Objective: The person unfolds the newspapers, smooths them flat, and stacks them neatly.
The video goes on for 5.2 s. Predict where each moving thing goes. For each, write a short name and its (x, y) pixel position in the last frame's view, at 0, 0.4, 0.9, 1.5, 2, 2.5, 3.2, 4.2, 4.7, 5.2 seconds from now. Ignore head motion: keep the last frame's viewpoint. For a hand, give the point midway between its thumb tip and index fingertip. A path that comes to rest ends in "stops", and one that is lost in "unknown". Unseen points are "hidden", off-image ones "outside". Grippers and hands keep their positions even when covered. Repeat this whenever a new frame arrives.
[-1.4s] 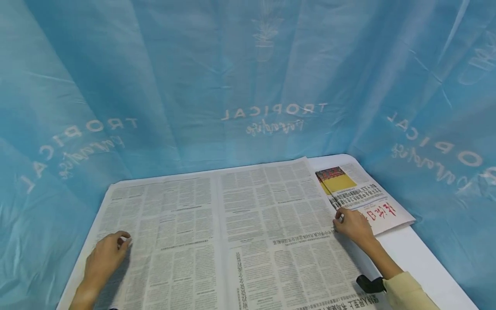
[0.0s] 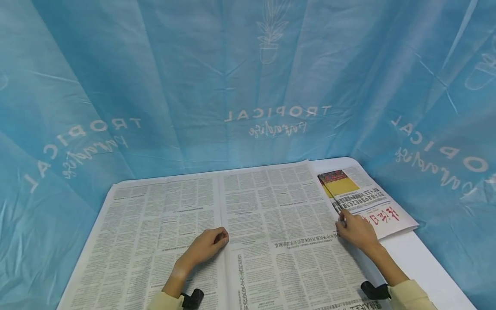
newspaper with red masthead and yellow photo: (367, 201) (367, 201) (367, 201) (366, 201) (369, 201) (361, 206) (345, 217) (318, 230) (306, 235) (294, 239)
right hand: (341, 223) (350, 223) (350, 222) (353, 226) (358, 224) (352, 231) (334, 244) (310, 262) (297, 269) (284, 273)

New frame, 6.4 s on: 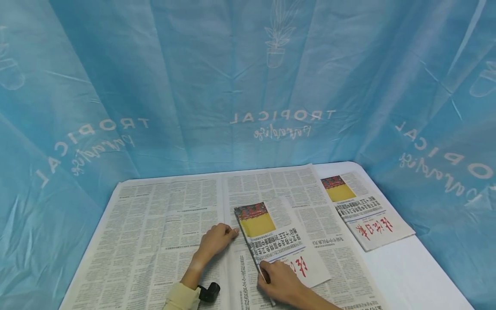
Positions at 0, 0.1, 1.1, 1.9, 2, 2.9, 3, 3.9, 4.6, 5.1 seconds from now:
newspaper with red masthead and yellow photo: (279, 244) (276, 244) (273, 244) (259, 252) (259, 252) (260, 251) (260, 252) (259, 248) (258, 247) (262, 247)
left hand: (235, 237) (234, 236) (237, 221) (229, 221) (229, 220) (238, 213) (241, 211) (235, 210) (232, 206) (228, 210)
right hand: (264, 278) (262, 278) (254, 280) (276, 255) (278, 254) (277, 255) (277, 255) (290, 235) (284, 246) (291, 247)

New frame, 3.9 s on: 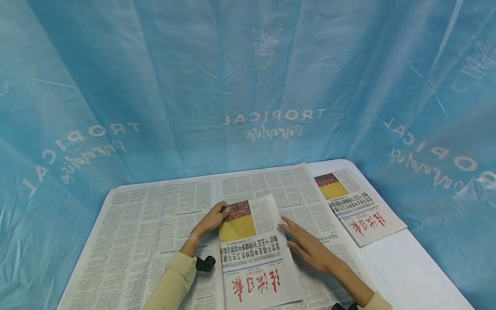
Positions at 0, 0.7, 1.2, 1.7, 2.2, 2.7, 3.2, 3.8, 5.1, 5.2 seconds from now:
newspaper with red masthead and yellow photo: (254, 249) (253, 247) (258, 248) (250, 257) (246, 258) (240, 259) stops
left hand: (230, 211) (227, 207) (222, 212) (225, 214) (212, 238) (186, 242) (179, 234) (180, 233) (182, 240) (182, 240)
right hand: (285, 235) (279, 245) (286, 246) (286, 246) (286, 246) (288, 245) (295, 243) (296, 244) (289, 229) (289, 230)

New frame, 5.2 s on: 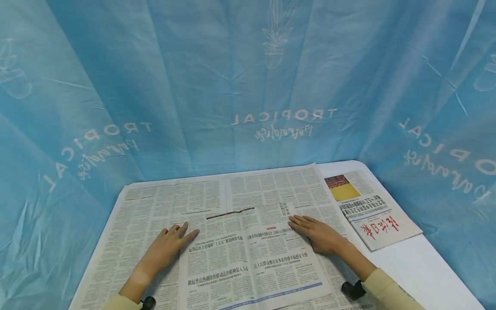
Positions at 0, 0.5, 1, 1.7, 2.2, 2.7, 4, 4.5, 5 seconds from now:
newspaper with red masthead and yellow photo: (248, 257) (247, 257) (246, 255) (243, 253) (243, 256) (241, 254) (239, 251) (242, 243) (241, 236)

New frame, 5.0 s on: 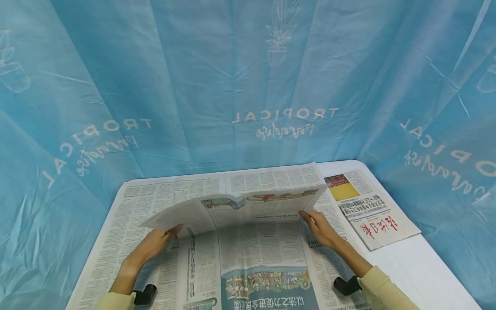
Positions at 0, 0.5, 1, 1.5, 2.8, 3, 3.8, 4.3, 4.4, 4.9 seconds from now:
left hand: (183, 222) (188, 229) (189, 234) (190, 232) (186, 235) stops
right hand: (301, 216) (298, 213) (295, 218) (298, 224) (297, 224) (297, 224) (297, 224) (299, 236) (300, 239) (311, 245)

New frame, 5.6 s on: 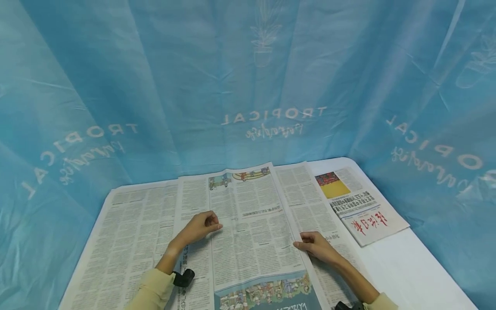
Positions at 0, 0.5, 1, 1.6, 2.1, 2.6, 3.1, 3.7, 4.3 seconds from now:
newspaper with red masthead and yellow photo: (236, 238) (236, 238) (235, 238) (235, 239) (235, 238) (237, 238) (240, 240) (245, 238) (246, 237)
left hand: (220, 227) (239, 219) (261, 211) (276, 204) (281, 203) (274, 206) (266, 204) (250, 203) (253, 209)
right hand: (303, 245) (303, 247) (301, 248) (299, 249) (298, 250) (299, 248) (301, 244) (299, 244) (292, 227)

